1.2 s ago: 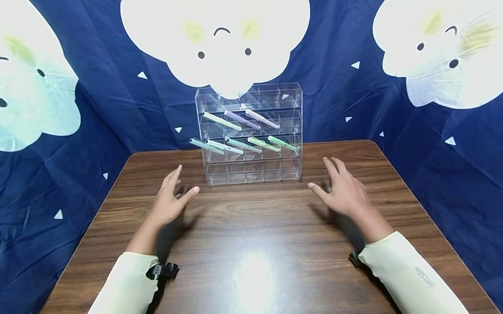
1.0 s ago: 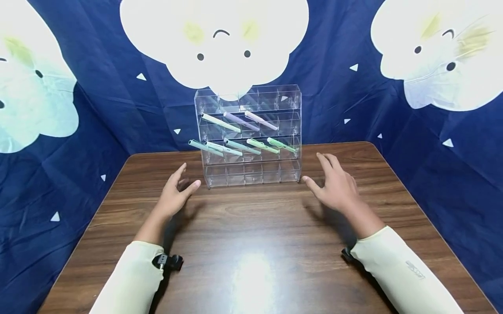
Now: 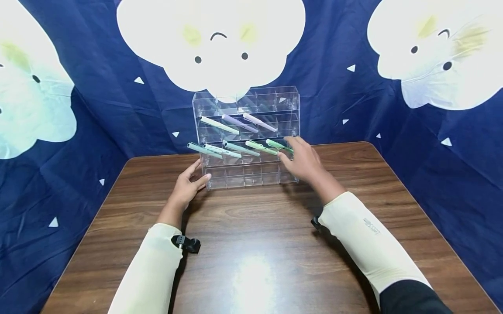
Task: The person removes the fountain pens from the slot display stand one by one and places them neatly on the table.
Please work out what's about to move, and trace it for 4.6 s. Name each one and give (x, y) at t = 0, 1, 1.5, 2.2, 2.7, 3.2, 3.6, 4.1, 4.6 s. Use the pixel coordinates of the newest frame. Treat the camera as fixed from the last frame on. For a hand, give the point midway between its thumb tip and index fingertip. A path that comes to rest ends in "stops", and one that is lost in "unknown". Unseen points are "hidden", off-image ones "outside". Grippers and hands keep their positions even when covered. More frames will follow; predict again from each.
bright green fountain pen: (279, 146) (279, 147) (279, 147) (279, 142) (276, 136) (260, 152) (251, 174) (238, 194) (224, 205)
right hand: (275, 145) (271, 146) (271, 146) (271, 141) (268, 136) (254, 158) (242, 175) (224, 180) (212, 191)

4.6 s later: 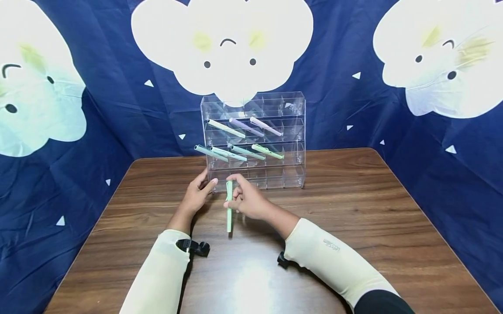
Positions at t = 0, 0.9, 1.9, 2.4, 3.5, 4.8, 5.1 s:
bright green fountain pen: (229, 207) (219, 220) (218, 225) stops
right hand: (218, 193) (209, 206) (206, 210) (207, 209) (231, 193) (256, 153) (256, 152)

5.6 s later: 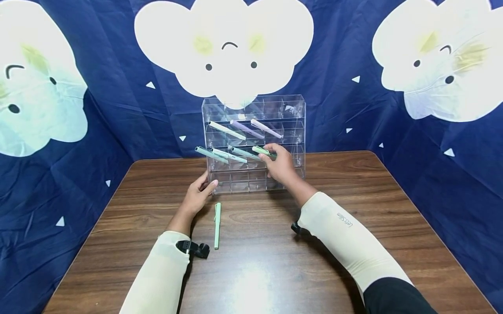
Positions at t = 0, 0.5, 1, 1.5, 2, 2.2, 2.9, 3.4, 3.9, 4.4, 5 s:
pale yellow-green fountain pen: (267, 154) (266, 153) (269, 149) (269, 146) (268, 143) (267, 144) (256, 166) (247, 180) (239, 191) (233, 206) (230, 218)
right hand: (254, 152) (256, 152) (261, 148) (261, 144) (259, 142) (258, 142) (245, 151) (235, 166) (230, 177) (223, 193) (220, 205)

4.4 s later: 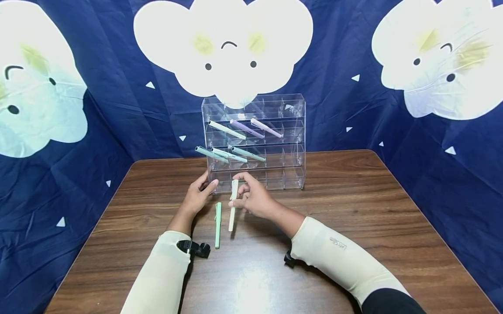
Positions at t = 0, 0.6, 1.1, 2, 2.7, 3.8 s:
pale yellow-green fountain pen: (233, 206) (230, 217) (228, 220) (227, 225) stops
right hand: (224, 192) (220, 205) (218, 207) (216, 213) (216, 213) (218, 208)

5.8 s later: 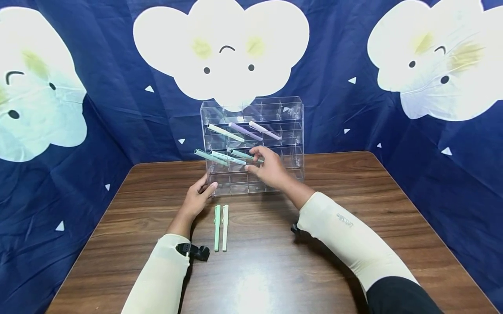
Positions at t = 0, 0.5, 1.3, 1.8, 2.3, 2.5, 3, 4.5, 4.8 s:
teal fountain pen: (246, 156) (246, 156) (246, 157) (247, 154) (248, 148) (247, 146) (246, 156) (236, 202) (236, 211)
right hand: (241, 160) (238, 155) (236, 156) (237, 155) (236, 147) (236, 145) (234, 155) (228, 188) (227, 197)

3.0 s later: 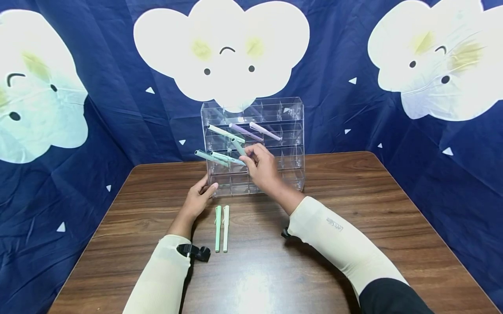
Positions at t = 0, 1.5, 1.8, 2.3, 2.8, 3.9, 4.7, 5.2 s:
teal fountain pen: (246, 157) (237, 203) (236, 212) (235, 220) (235, 223) (234, 226) stops
right hand: (235, 156) (229, 189) (227, 198) (226, 206) (226, 209) stops

